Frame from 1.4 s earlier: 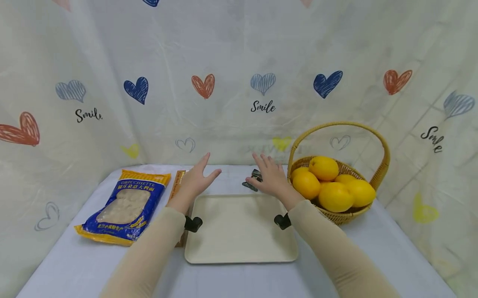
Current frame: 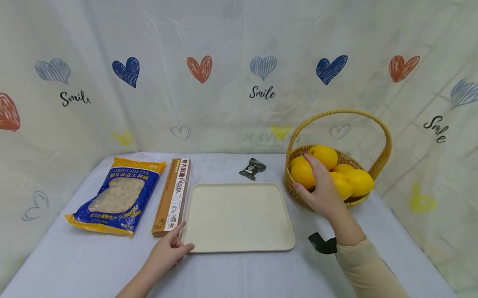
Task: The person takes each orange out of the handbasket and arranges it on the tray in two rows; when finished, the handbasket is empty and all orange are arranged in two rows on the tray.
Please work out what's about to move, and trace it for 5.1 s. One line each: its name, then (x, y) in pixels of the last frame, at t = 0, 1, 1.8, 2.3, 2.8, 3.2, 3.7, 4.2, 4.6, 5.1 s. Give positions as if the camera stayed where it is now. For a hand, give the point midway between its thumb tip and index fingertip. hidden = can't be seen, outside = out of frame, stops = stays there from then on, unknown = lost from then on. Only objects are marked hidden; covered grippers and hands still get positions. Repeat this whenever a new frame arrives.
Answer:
orange: (340, 185) (340, 185) (333, 186) (333, 183) (289, 179) (252, 180) (216, 185) (203, 184) stops
right hand: (306, 170) (349, 175) (346, 179) (341, 177) (301, 175) (261, 180) (222, 183) (210, 183) (209, 182) (247, 169)

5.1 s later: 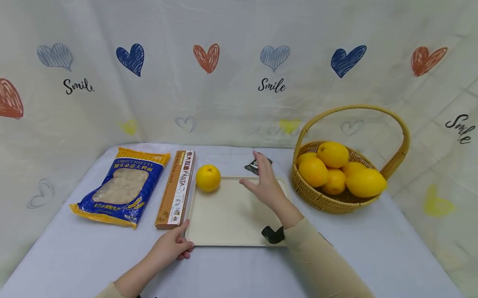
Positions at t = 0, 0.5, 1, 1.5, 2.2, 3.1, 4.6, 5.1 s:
orange: (313, 171) (313, 171) (310, 169) (315, 167) (278, 170) (233, 179) stops
right hand: (253, 165) (321, 160) (318, 165) (325, 164) (285, 170) (240, 177) (237, 175) (256, 167)

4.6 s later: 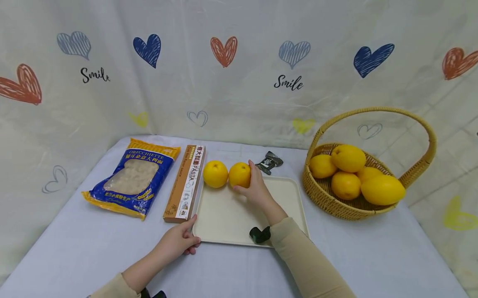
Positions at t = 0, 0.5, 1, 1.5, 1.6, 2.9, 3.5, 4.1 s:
orange: (382, 190) (382, 190) (382, 190) (376, 189) (375, 189) (372, 184) (335, 175) (302, 169)
right hand: (248, 173) (268, 166) (344, 163) (378, 175) (378, 177) (382, 184) (338, 176) (308, 167)

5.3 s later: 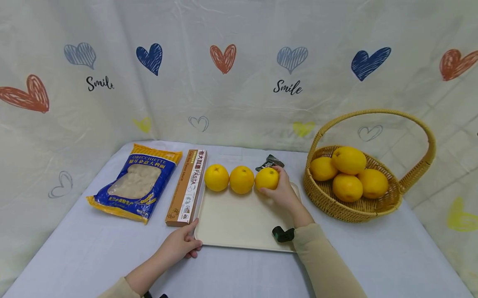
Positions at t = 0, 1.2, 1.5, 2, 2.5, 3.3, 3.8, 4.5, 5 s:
orange: (349, 160) (349, 160) (349, 160) (347, 161) (345, 160) (313, 174) (293, 182) stops
right hand: (274, 177) (322, 165) (361, 166) (359, 160) (356, 157) (323, 172) (303, 180) stops

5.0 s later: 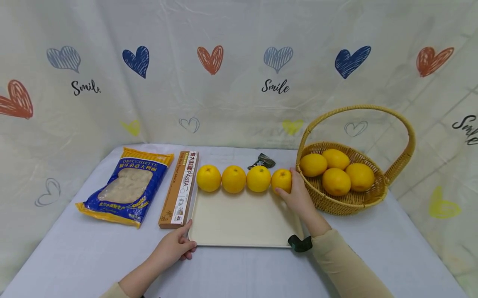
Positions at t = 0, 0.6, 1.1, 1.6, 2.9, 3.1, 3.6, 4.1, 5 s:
orange: (336, 182) (336, 182) (336, 182) (336, 182) (336, 182) (335, 180) (335, 180) (340, 175) (292, 168)
right hand: (291, 178) (290, 178) (291, 178) (300, 178) (338, 179) (337, 179) (338, 177) (350, 168) (300, 163)

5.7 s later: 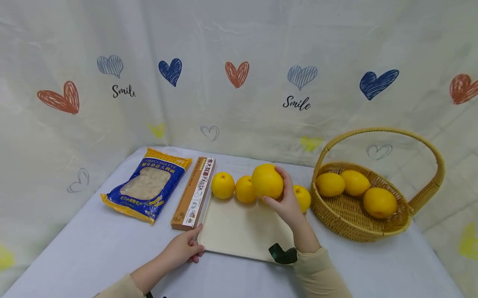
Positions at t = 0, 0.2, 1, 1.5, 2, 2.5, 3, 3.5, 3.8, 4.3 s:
orange: (267, 181) (259, 182) (228, 191) (224, 199) (219, 203) (217, 205) stops
right hand: (276, 182) (268, 180) (236, 191) (232, 196) (226, 203) (224, 205) (225, 205) (224, 204) (228, 200) (307, 175)

